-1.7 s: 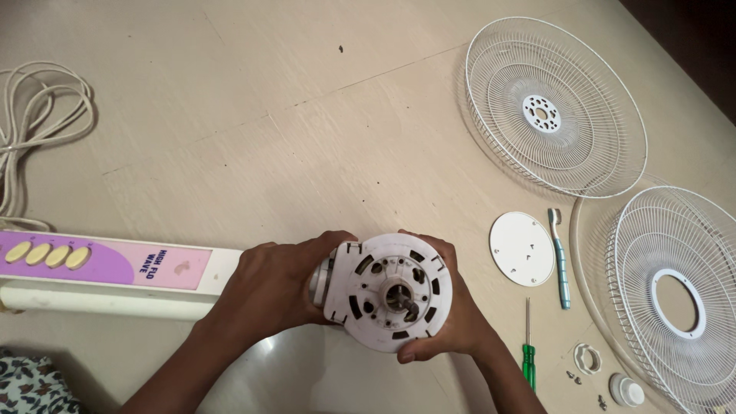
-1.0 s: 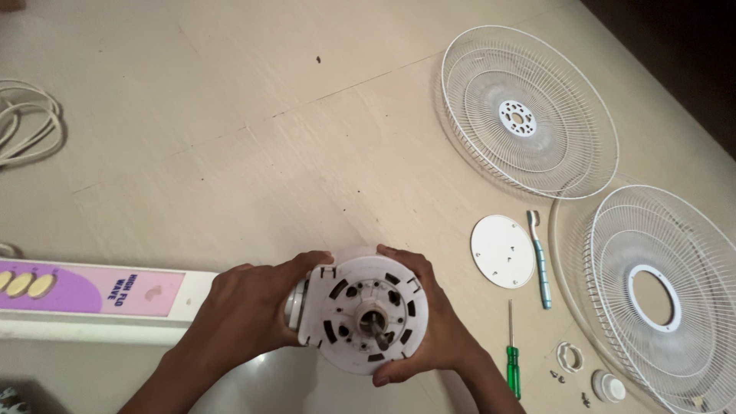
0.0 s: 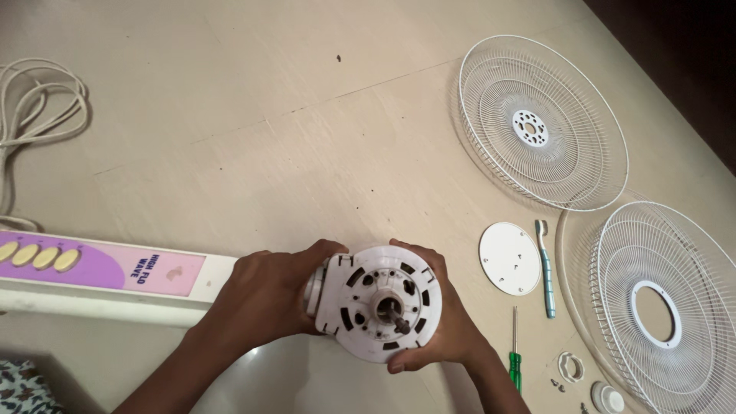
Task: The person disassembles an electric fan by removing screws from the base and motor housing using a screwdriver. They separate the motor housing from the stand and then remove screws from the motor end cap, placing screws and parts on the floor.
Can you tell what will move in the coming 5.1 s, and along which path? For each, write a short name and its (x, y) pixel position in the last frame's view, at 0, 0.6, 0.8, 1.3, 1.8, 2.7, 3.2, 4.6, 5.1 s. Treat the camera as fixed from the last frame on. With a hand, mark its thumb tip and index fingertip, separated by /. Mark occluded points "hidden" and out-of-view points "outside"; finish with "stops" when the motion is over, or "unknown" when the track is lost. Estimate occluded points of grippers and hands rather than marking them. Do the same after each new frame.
white fan motor head on its stand: (382, 304) (380, 304) (382, 304) (379, 303) (382, 306) (369, 282) (384, 293) (386, 303) (386, 303)
small metal screw: (561, 388) (561, 388) (561, 388) (561, 388) (561, 388) (561, 388) (557, 383) (375, 346) (370, 346)
left hand: (346, 329)/(347, 251) (340, 330)/(343, 252) (340, 333)/(341, 256) (361, 359)/(387, 243) (353, 360)/(409, 267) (351, 345)/(385, 248) (357, 352)/(405, 260) (368, 354)/(401, 269) (370, 353)/(401, 271)
right hand: (392, 372)/(400, 246) (392, 371)/(402, 246) (393, 369)/(402, 246) (391, 364)/(398, 245) (391, 367)/(403, 244) (575, 384)/(576, 386) (554, 379)/(557, 380) (394, 343)/(395, 329) (383, 339)/(387, 328)

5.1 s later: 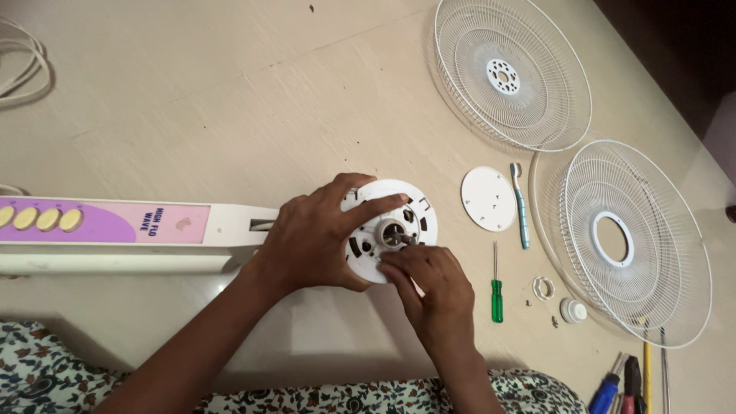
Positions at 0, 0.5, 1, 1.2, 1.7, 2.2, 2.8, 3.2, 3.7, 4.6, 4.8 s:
small green-handled screwdriver: (496, 287) (496, 287) (496, 287) (496, 287) (496, 287) (496, 287) (496, 287) (496, 287) (469, 304) (473, 336) (447, 311)
small metal screw: (381, 260) (388, 258) (383, 259) (393, 261) (403, 249) (383, 250) (387, 254) stops
right hand: (385, 265)/(389, 254) (387, 268)/(390, 250) (390, 265)/(390, 249) (397, 266)/(398, 250) (406, 258)/(406, 241) (388, 262)/(387, 243) (390, 261)/(391, 245) (501, 282)/(521, 276) (465, 323)/(463, 293) (466, 347)/(476, 332) (435, 316)/(453, 304)

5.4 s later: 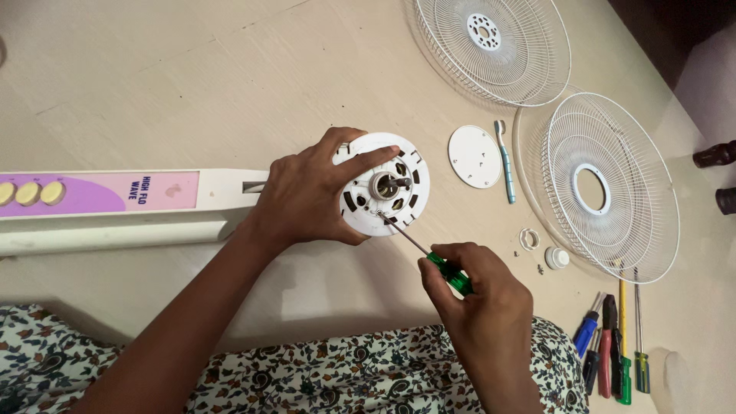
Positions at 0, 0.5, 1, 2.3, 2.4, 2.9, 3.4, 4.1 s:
small green-handled screwdriver: (435, 259) (418, 227) (400, 215) (405, 217) (406, 214) (400, 216) (406, 214) (410, 218)
small metal screw: (379, 213) (374, 216) hidden (355, 227) stops
right hand: (425, 265)/(439, 252) (415, 241)/(442, 232) (401, 221)/(417, 202) (406, 225)/(419, 213) (404, 220)/(430, 220) (396, 215)/(412, 201) (411, 221)/(432, 214) (414, 215)/(415, 198)

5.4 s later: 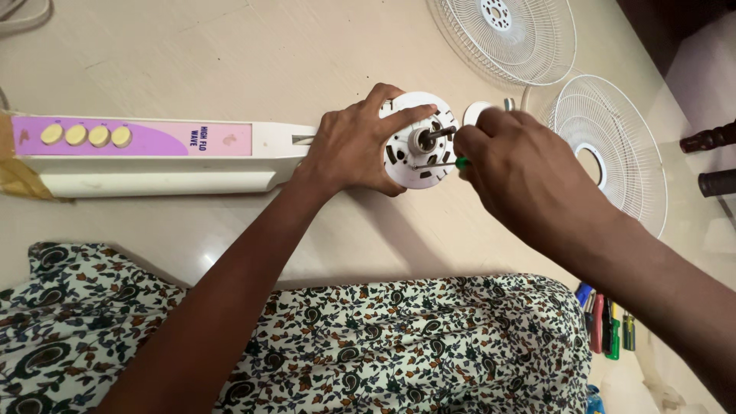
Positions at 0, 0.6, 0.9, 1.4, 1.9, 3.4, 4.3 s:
right hand: (459, 166)/(469, 150) (459, 156)/(478, 155) (469, 162)/(461, 147) (460, 166)/(470, 158) (457, 190)/(477, 158) (457, 179)/(454, 147) (449, 158)/(476, 157)

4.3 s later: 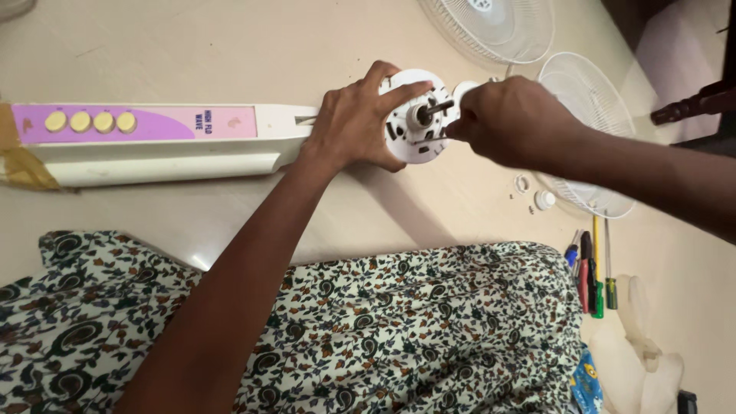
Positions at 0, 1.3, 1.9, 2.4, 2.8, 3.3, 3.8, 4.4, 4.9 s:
small green-handled screwdriver: (447, 138) (503, 148) (481, 156) (486, 192) (475, 179) (468, 174) (450, 184) (474, 182) (487, 166)
small metal screw: (414, 143) (435, 136) (434, 132) (434, 132) (439, 138) (430, 138) (407, 150) (413, 147) (418, 144)
left hand: (397, 169)/(427, 89) (398, 170)/(429, 89) (393, 171)/(428, 88) (397, 168)/(424, 85) (398, 166)/(425, 84) (400, 167)/(426, 87) (400, 174)/(427, 88) (410, 152)/(429, 93) (408, 178)/(431, 89)
right hand: (450, 130)/(475, 128) (416, 158)/(422, 139) (464, 153)/(476, 148) (488, 202)/(484, 201) (473, 184)/(473, 195) (472, 174)/(475, 201) (454, 182)/(446, 192) (487, 183)/(475, 191) (422, 170)/(431, 155)

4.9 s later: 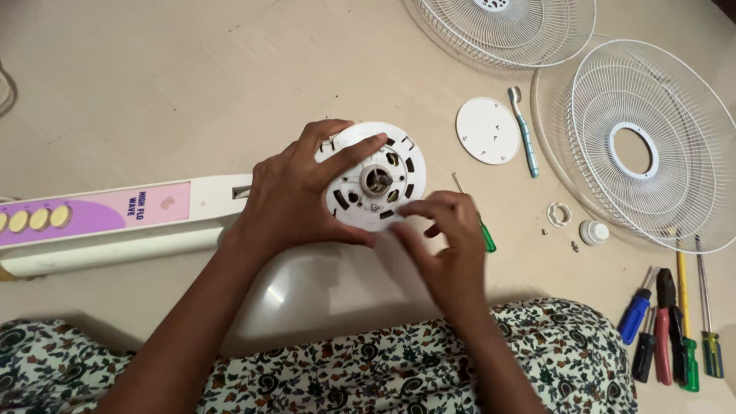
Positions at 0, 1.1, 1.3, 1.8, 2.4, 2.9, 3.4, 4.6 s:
small green-handled screwdriver: (480, 223) (428, 259) (427, 257) (426, 247) (426, 242) (413, 238) (434, 252) (419, 225)
left hand: (369, 247)/(381, 141) (369, 222)/(374, 131) (368, 223)/(373, 132) (367, 223)/(373, 134) (368, 222)/(373, 135) (365, 223)/(374, 136) stops
right hand: (395, 231)/(405, 212) (441, 271)/(436, 263) (440, 264)/(432, 259) (442, 248)/(438, 253) (439, 241)/(436, 250) (425, 227)/(418, 235) (430, 249)/(432, 254) (416, 232)/(415, 221)

